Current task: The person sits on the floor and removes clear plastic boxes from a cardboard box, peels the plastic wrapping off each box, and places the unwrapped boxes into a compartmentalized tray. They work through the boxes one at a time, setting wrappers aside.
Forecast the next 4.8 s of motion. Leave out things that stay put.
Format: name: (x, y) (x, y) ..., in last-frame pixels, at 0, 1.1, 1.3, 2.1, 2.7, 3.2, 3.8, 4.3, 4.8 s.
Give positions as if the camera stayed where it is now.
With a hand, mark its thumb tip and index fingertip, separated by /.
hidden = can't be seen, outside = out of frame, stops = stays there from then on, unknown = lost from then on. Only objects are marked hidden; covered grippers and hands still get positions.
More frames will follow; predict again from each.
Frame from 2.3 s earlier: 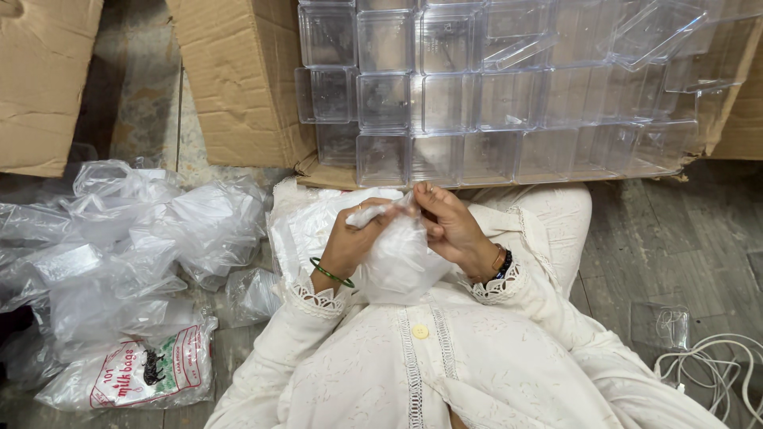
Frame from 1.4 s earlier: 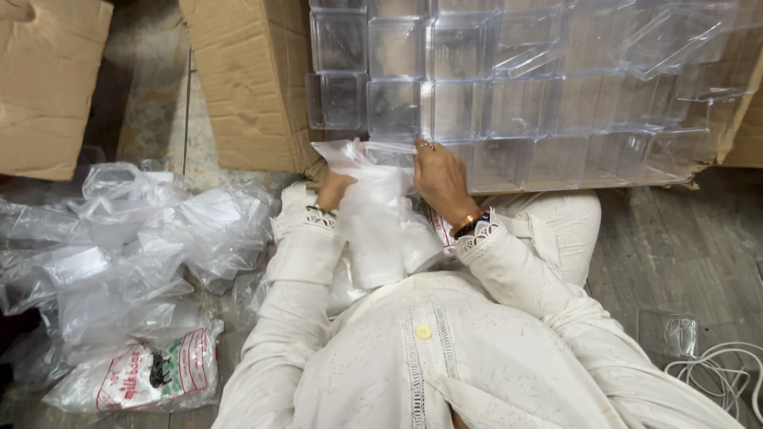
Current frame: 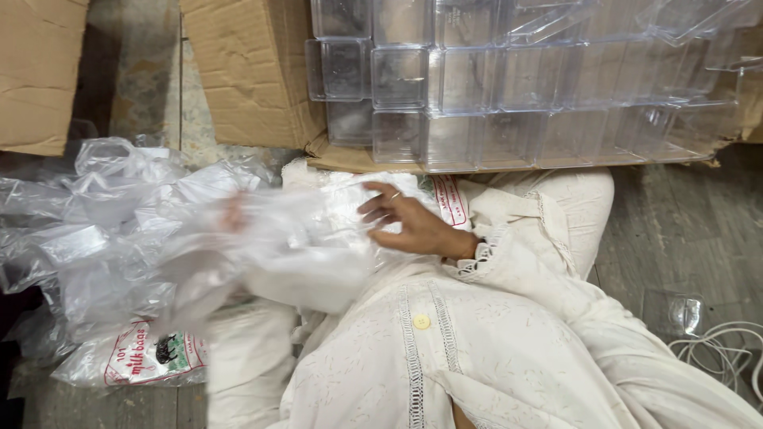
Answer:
bunch of thin plastic bags: (304, 272) (365, 243) (373, 251) (382, 253) (348, 265) (380, 278) (351, 240) (355, 269) (345, 253)
clear plastic box: (398, 137) (395, 164) (402, 155) (393, 186) (395, 210) (390, 187) (359, 160) (373, 182) (371, 183)
clear plastic lid: (546, 20) (554, 67) (436, 148) (416, 184) (407, 208) (409, 182) (380, 159) (393, 178) (388, 181)
left hand: (202, 215)/(211, 180) (355, 166)/(409, 156) (377, 175)/(417, 155) (401, 216)/(387, 157) (387, 195)/(399, 187) (401, 231)/(379, 158) (356, 180)/(361, 150) (383, 212)/(355, 153) (377, 200)/(363, 159)
right hand: (372, 236)/(363, 184) (539, 64)/(551, 50) (428, 183)/(449, 162) (410, 219)/(415, 159) (410, 248)/(395, 174) (407, 226)/(401, 154) (380, 218)/(367, 135) (386, 228)/(377, 151) (387, 215)/(383, 151)

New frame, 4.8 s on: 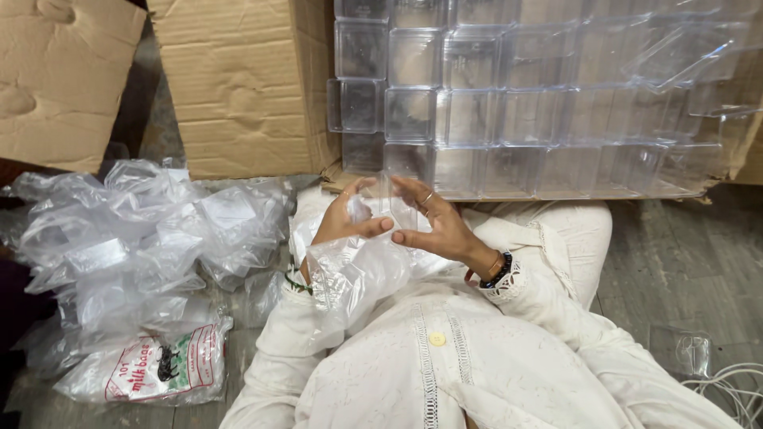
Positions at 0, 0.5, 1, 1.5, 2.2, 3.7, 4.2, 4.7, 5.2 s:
bunch of thin plastic bags: (355, 276) (362, 275) (366, 275) (356, 281) (356, 285) (335, 301) (383, 301) (244, 281) (304, 260)
clear plastic box: (384, 209) (398, 158) (401, 161) (404, 167) stops
clear plastic lid: (399, 209) (408, 155) (405, 155) hidden hidden hidden hidden hidden hidden
clear plastic bag: hidden hidden hidden hidden hidden (354, 256) (388, 146) (211, 201) (181, 206)
left hand: (388, 225)/(376, 188) (373, 229)/(365, 200) (370, 210)/(374, 188) (364, 212)/(369, 195) (353, 245)/(356, 238) (329, 246)/(329, 226) (405, 245)/(404, 236) (214, 209)/(200, 198) (303, 213)/(277, 176)
right hand: (397, 240)/(395, 181) (396, 194)/(402, 140) (390, 186)/(383, 156) (404, 247)/(386, 221) (432, 225)/(428, 222) (385, 230)/(390, 225) (429, 171)/(404, 163) (375, 239)/(373, 204) (402, 229)/(396, 194)

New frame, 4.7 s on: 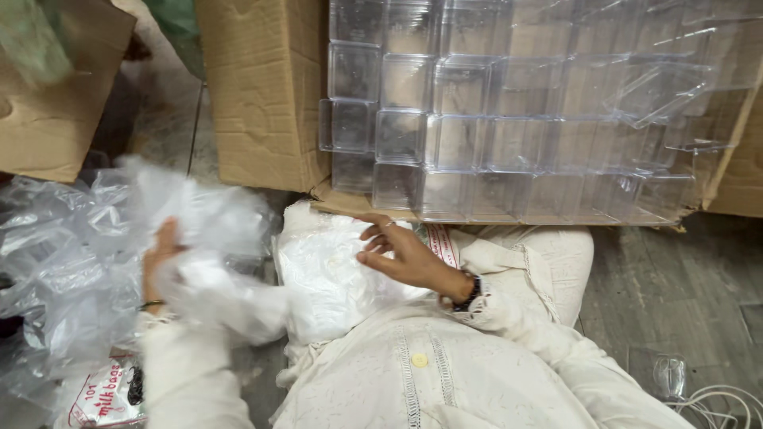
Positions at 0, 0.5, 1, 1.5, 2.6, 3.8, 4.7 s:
bunch of thin plastic bags: (227, 298) (291, 279) (404, 247) (406, 244) (421, 100) (384, 291) (332, 233)
clear plastic bag: (197, 214) (175, 223) stops
clear plastic bag: hidden hidden hidden (438, 218) (469, 39) (439, 240) hidden
left hand: (199, 223)/(184, 211) (292, 231)/(266, 193) (401, 191)/(395, 150) (421, 192)/(416, 192) outside (398, 243)/(417, 243) (307, 182)/(312, 174)
right hand: (363, 259)/(362, 223) (391, 251)/(386, 216) (467, 235)/(460, 196) (459, 192)/(452, 187) outside (427, 175)/(427, 185) (376, 227)/(380, 196)

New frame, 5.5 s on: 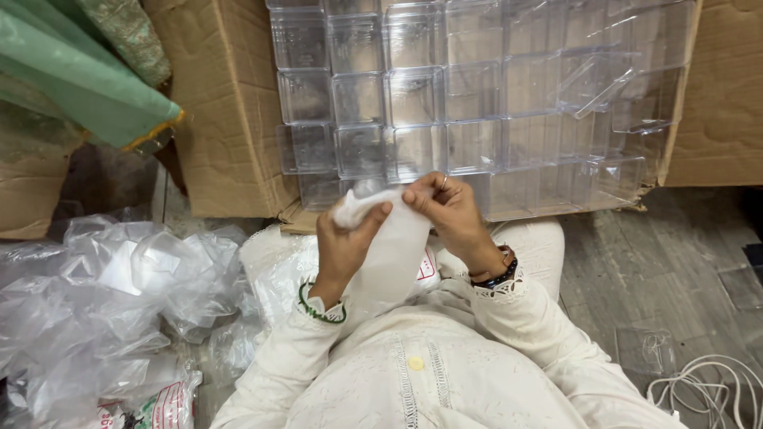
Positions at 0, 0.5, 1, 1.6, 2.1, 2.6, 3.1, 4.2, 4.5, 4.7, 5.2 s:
bunch of thin plastic bags: (384, 250) (387, 270) (396, 273) (379, 114) (379, 131) (360, 271) (76, 370) (338, 270) (334, 259) (354, 256) (349, 279)
clear plastic bag: hidden hidden (409, 256) (413, 64) (403, 87) (375, 212) (129, 244) (154, 269) stops
clear plastic box: hidden hidden hidden hidden hidden hidden hidden (321, 202) (317, 192) (339, 171) (363, 194)
clear plastic lid: hidden hidden hidden hidden hidden hidden hidden outside outside (375, 151) (387, 196)
left hand: (384, 210)/(380, 205) (391, 231)/(377, 227) (399, 219)/(397, 231) (380, 6)/(375, 12) (359, 25)/(371, 26) (353, 175)/(365, 176) (175, 274)/(126, 277) (271, 208)/(301, 170) (281, 199)/(300, 157) (312, 185)/(324, 137) (361, 223)/(348, 154)
right hand: (406, 197)/(407, 190) (410, 227)/(407, 226) (425, 214)/(421, 217) (435, 3)/(441, 7) (434, 16)/(438, 39) (405, 139)/(403, 149) (386, 135)/(397, 126) outside outside (379, 184)/(380, 109) (380, 238)/(381, 156)

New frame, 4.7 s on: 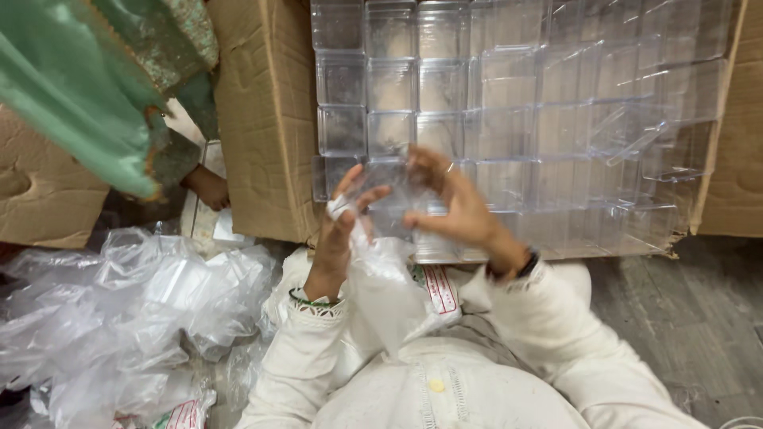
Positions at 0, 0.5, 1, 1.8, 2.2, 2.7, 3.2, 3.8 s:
bunch of thin plastic bags: (381, 286) (377, 310) (386, 322) (351, 345) (367, 345) (386, 340) (371, 325) (367, 337)
clear plastic box: (372, 203) (395, 227) (398, 273) (381, 278) (394, 283) (408, 282) (407, 247) (441, 189)
clear plastic lid: (411, 188) (420, 228) (419, 275) (395, 281) (412, 287) (422, 282) (419, 246) (442, 183)
left hand: (348, 216)/(358, 169) (393, 256)/(382, 187) (407, 302)/(388, 231) (367, 297)/(352, 246) (395, 302)/(385, 247) (410, 296)/(399, 241) (381, 281)/(372, 244) (370, 264)/(367, 267)
right hand: (410, 218)/(415, 146) (409, 271)/(414, 192) (406, 316)/(415, 241) (385, 317)/(379, 259) (405, 321)/(402, 258) (407, 320)/(406, 257) (420, 290)/(402, 239) (418, 202)/(442, 203)

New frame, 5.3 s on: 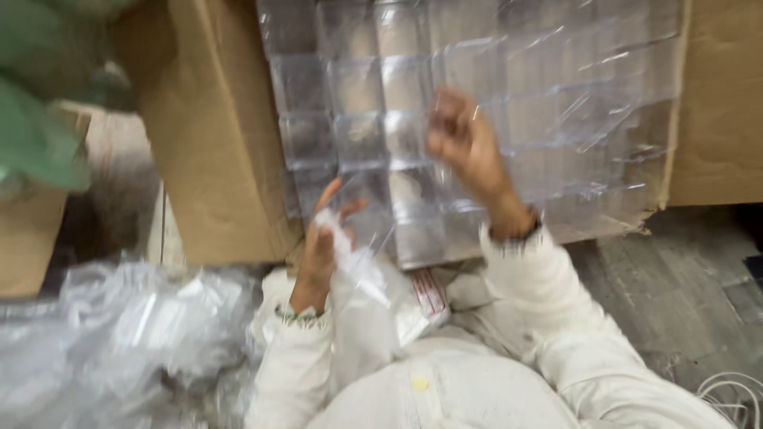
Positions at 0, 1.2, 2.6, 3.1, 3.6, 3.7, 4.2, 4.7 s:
bunch of thin plastic bags: (361, 304) (361, 367) (357, 316) (347, 328) (442, 342) (432, 327) (394, 272) (413, 326)
clear plastic box: (364, 220) (398, 309) (409, 142) hidden hidden hidden hidden hidden
clear plastic lid: (444, 131) (417, 308) (418, 137) hidden hidden hidden hidden hidden
clear plastic box: hidden hidden hidden (461, 7) (485, 276) (501, 287) (542, 280) (530, 283)
left hand: (324, 231)/(336, 183) (365, 288)/(385, 268) (363, 244)/(367, 243) (350, 260)/(344, 276) (488, 292)/(480, 302) (477, 275)/(473, 268) (454, 206)/(458, 201) (450, 266)/(441, 251)
right hand: (434, 144)/(443, 94) (411, 345)/(400, 281) (424, 177)/(412, 146) outside (462, 310)/(503, 239) (485, 309)/(517, 247) (516, 293)/(561, 245) (547, 286)/(518, 233)

